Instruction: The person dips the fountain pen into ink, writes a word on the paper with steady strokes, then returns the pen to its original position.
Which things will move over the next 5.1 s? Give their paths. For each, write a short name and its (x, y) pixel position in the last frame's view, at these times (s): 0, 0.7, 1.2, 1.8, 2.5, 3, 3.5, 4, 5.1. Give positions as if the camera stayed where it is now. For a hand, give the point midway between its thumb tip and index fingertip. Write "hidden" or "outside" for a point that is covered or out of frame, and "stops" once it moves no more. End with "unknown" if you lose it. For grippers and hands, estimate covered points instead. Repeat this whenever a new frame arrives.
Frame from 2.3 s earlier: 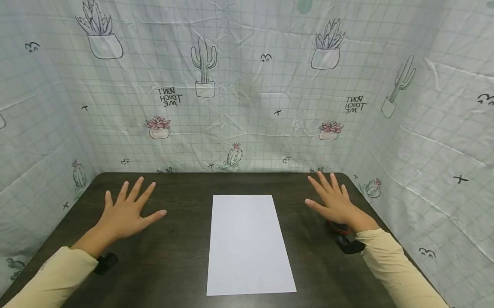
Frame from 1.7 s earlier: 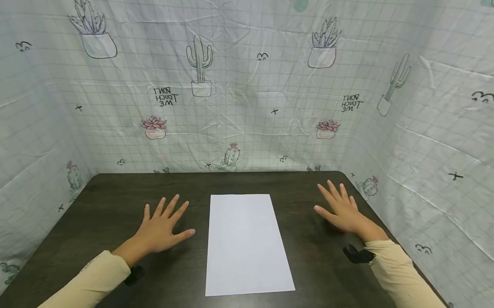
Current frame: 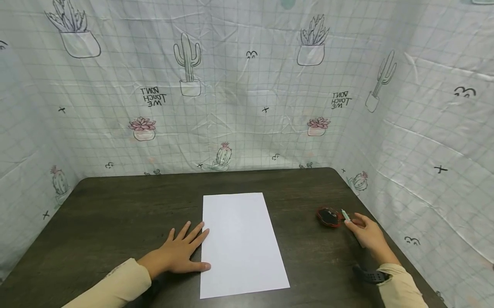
pale green fountain pen: (352, 226) (353, 229) (353, 228) (351, 219) (351, 212) (359, 209) (355, 210) (348, 210) (344, 208)
right hand: (357, 215) (357, 218) (356, 218) (354, 207) (354, 199) (354, 203) (347, 206) (340, 210) (338, 211)

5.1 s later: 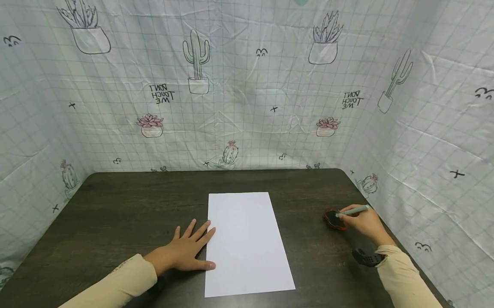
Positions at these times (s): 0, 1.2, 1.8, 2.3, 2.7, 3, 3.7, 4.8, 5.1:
pale green fountain pen: (353, 211) (349, 213) (354, 215) (348, 211) (354, 212) (357, 214) (352, 213) (303, 201) (284, 200)
right hand: (346, 214) (343, 216) (348, 219) (342, 215) (348, 213) (351, 218) (346, 217) (293, 204) (277, 204)

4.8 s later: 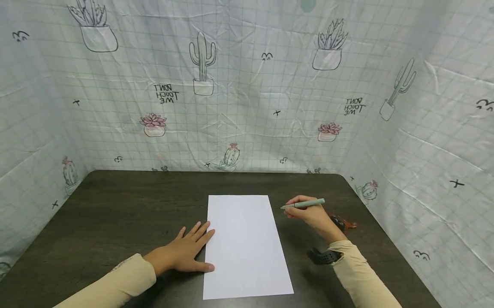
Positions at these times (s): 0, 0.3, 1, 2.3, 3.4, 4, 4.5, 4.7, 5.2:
pale green fountain pen: (303, 204) (285, 204) (254, 210) (247, 212) (258, 212) (266, 212) (265, 211) (262, 207) (252, 206)
right hand: (294, 207) (278, 207) (251, 216) (245, 219) (256, 219) (264, 218) (263, 216) (258, 211) (253, 209)

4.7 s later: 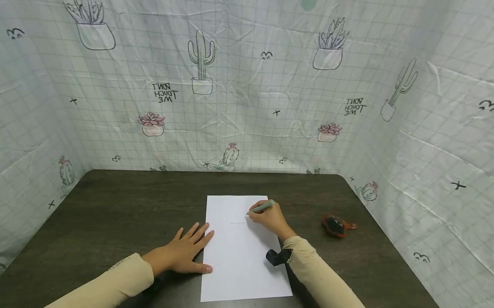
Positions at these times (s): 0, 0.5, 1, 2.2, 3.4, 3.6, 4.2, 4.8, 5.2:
pale green fountain pen: (261, 208) (251, 207) (251, 208) (253, 217) (250, 233) (247, 237) (255, 223) stops
right hand: (257, 212) (252, 210) (253, 211) (254, 219) (250, 236) (247, 240) (252, 227) (257, 225) (256, 225)

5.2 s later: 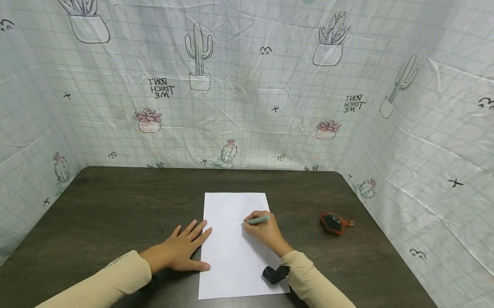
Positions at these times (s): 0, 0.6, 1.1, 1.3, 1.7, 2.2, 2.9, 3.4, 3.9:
pale green fountain pen: (255, 221) (260, 225) (262, 227) (262, 227) (262, 227) (264, 229) (270, 234) (271, 234) (288, 217)
right hand: (254, 223) (258, 227) (260, 229) (259, 229) (260, 229) (263, 231) (268, 236) (271, 238) (283, 221)

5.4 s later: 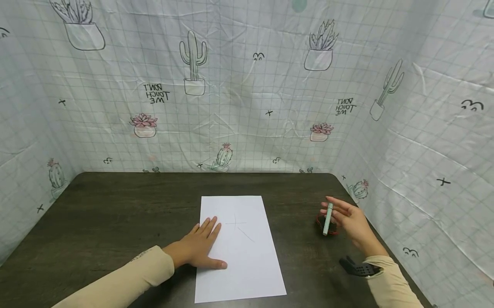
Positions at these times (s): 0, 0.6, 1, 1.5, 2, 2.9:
pale green fountain pen: (328, 218) (332, 217) (347, 223) (354, 235) stops
right hand: (335, 202) (338, 204) (347, 212) (355, 225) stops

